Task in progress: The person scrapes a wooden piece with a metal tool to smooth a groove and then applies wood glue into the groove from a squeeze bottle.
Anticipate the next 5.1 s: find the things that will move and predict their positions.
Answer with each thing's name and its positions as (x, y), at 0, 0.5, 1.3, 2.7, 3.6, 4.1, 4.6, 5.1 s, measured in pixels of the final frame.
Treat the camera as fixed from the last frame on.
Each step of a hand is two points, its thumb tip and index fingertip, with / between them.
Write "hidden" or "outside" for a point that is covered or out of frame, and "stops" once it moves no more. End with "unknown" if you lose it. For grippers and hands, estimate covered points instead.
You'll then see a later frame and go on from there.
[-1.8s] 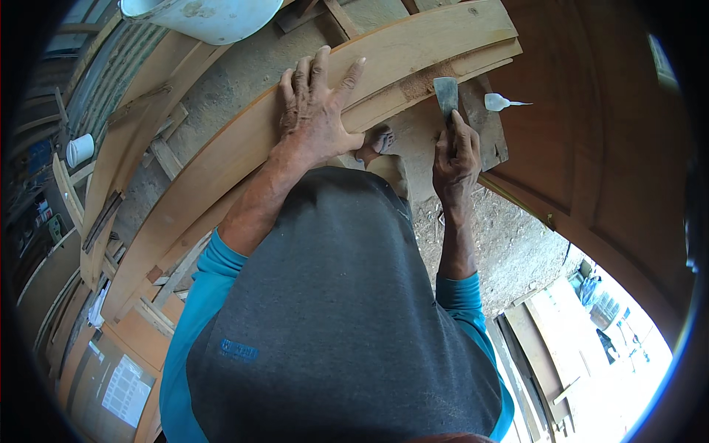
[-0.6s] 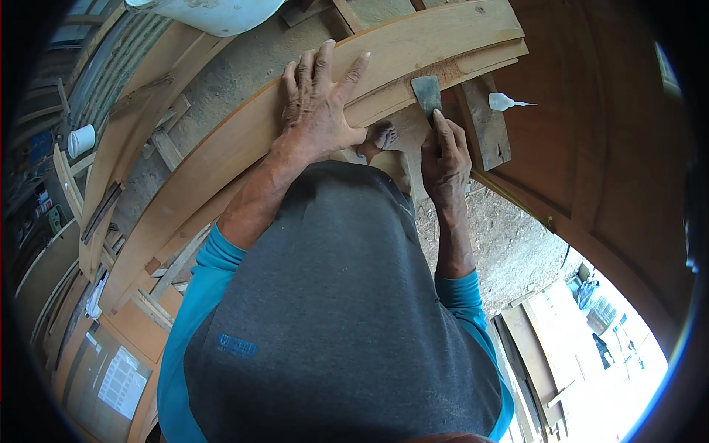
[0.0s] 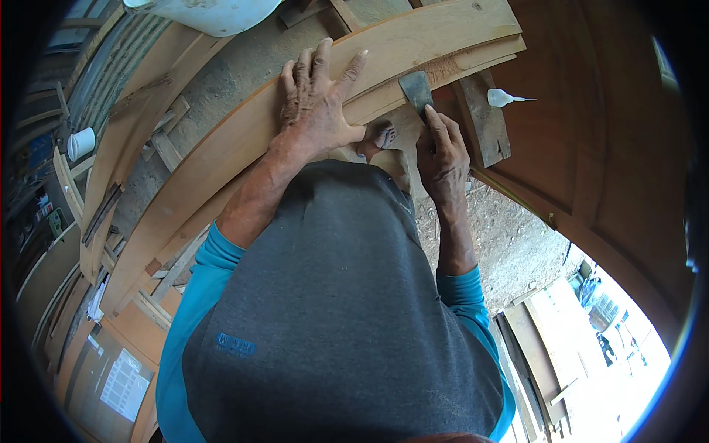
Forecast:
metal putty knife: (422, 102) (462, 89) (431, 95) (466, 79) (468, 79) (462, 81) (458, 81) (455, 85)
right hand: (429, 128)/(429, 107) (455, 121)/(464, 93) (440, 123)/(438, 99) (476, 101)/(471, 83) (480, 99)/(474, 85) (473, 100)/(467, 85) (470, 103)/(463, 85) (465, 106)/(460, 88)

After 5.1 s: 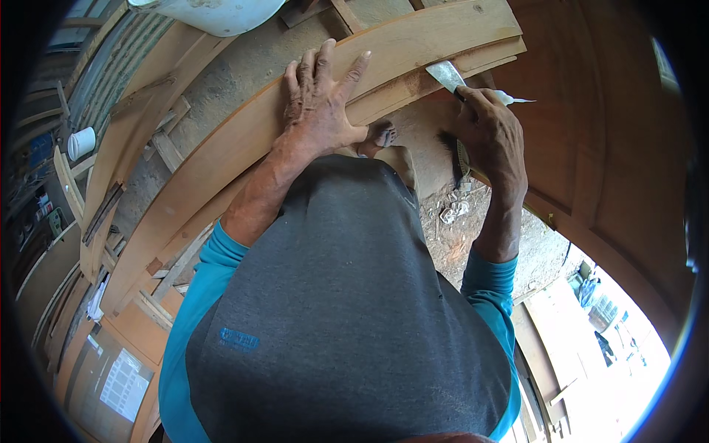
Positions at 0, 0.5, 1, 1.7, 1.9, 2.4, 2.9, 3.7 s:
metal putty knife: (456, 86) (451, 89) (446, 89) (458, 87) (453, 90) (433, 96) (455, 89) (425, 97)
right hand: (466, 107)/(461, 89) (461, 107)/(454, 91) (455, 110)/(450, 92) (462, 114)/(463, 88) (456, 116)/(455, 91) (439, 123)/(436, 95) (453, 121)/(457, 91) (432, 128)/(431, 98)

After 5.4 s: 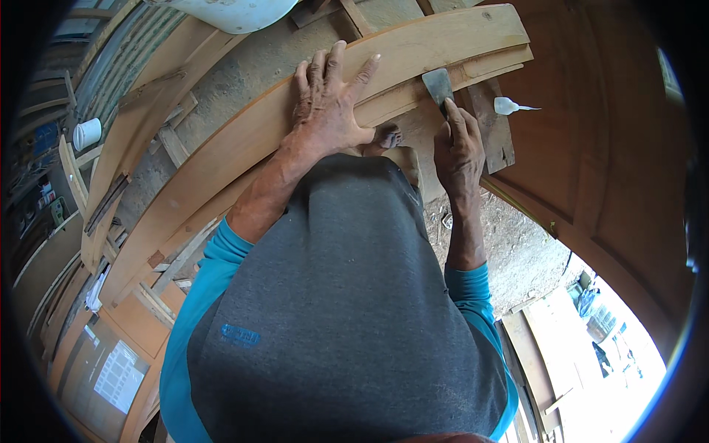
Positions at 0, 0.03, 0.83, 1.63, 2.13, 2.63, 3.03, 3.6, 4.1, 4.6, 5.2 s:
metal putty knife: (443, 97) (442, 98) (437, 100) (465, 92) (453, 94) (446, 98) (440, 100) (432, 103) (423, 106) (447, 102) (439, 25)
right hand: (447, 128)/(449, 99) (446, 129)/(446, 100) (442, 129)/(440, 104) (458, 124)/(465, 95) (451, 123)/(456, 96) (445, 125)/(447, 99) (439, 127)/(441, 102) (431, 129)/(434, 106) (428, 133)/(427, 107) (443, 135)/(451, 105) (432, 49)/(443, 27)

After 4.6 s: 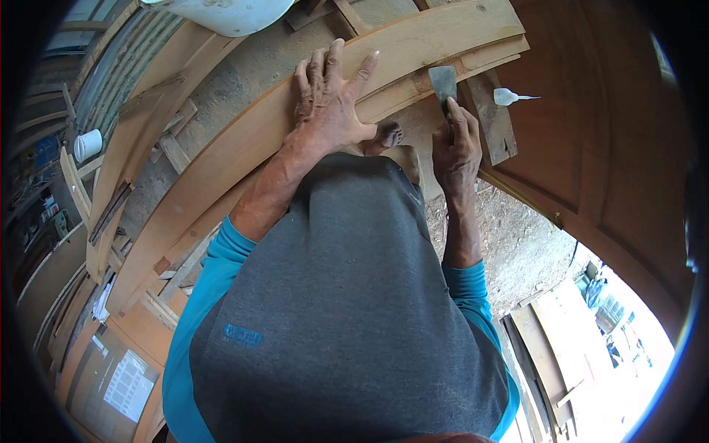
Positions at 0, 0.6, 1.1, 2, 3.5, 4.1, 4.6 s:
metal putty knife: (446, 95) (435, 19) (586, 67) (498, 16) (506, 22) stops
left hand: (367, 122)/(380, 53) (368, 126)/(378, 54) (366, 133)/(378, 55) (353, 136)/(366, 61) (353, 131)/(368, 58) (355, 130)/(370, 59) (362, 132)/(371, 59)
right hand: (445, 129)/(451, 98) (429, 44)/(439, 21) (574, 92)/(588, 77) (507, 31)/(502, 17) (482, 125)/(501, 112) (434, 127)/(431, 99) (435, 120)/(433, 91)

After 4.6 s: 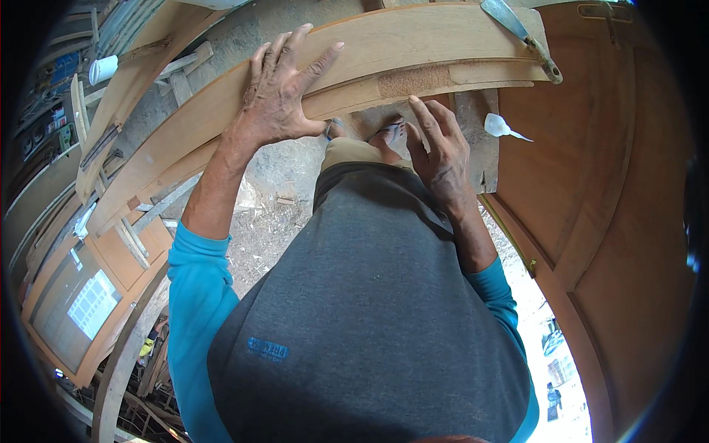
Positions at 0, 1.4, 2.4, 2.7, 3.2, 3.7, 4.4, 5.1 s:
white glue squeeze bottle: (497, 126) (497, 126) (433, 143) (418, 168) (405, 151) (402, 142) (401, 142) (401, 136)
right hand: (408, 129)/(409, 97) (465, 160)/(488, 149) (431, 150)/(442, 134) (415, 167)/(429, 159) (408, 145)/(419, 146) (408, 133)/(418, 138) (406, 131)/(417, 137) (404, 127)/(416, 131)

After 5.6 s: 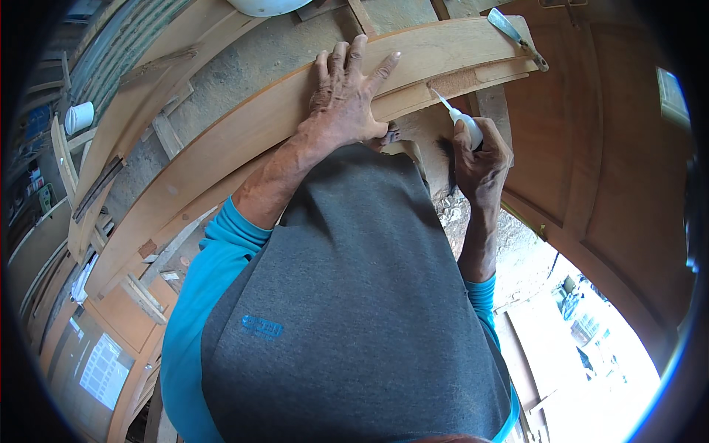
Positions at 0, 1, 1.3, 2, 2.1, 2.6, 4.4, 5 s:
white glue squeeze bottle: (466, 127) (468, 131) (469, 134) (471, 133) (469, 135) (480, 132) stops
right hand: (457, 122)/(463, 127) (460, 127)/(467, 131) (459, 130)/(466, 134) (462, 130)/(470, 134) (460, 130)/(468, 134) (471, 126)/(476, 130) stops

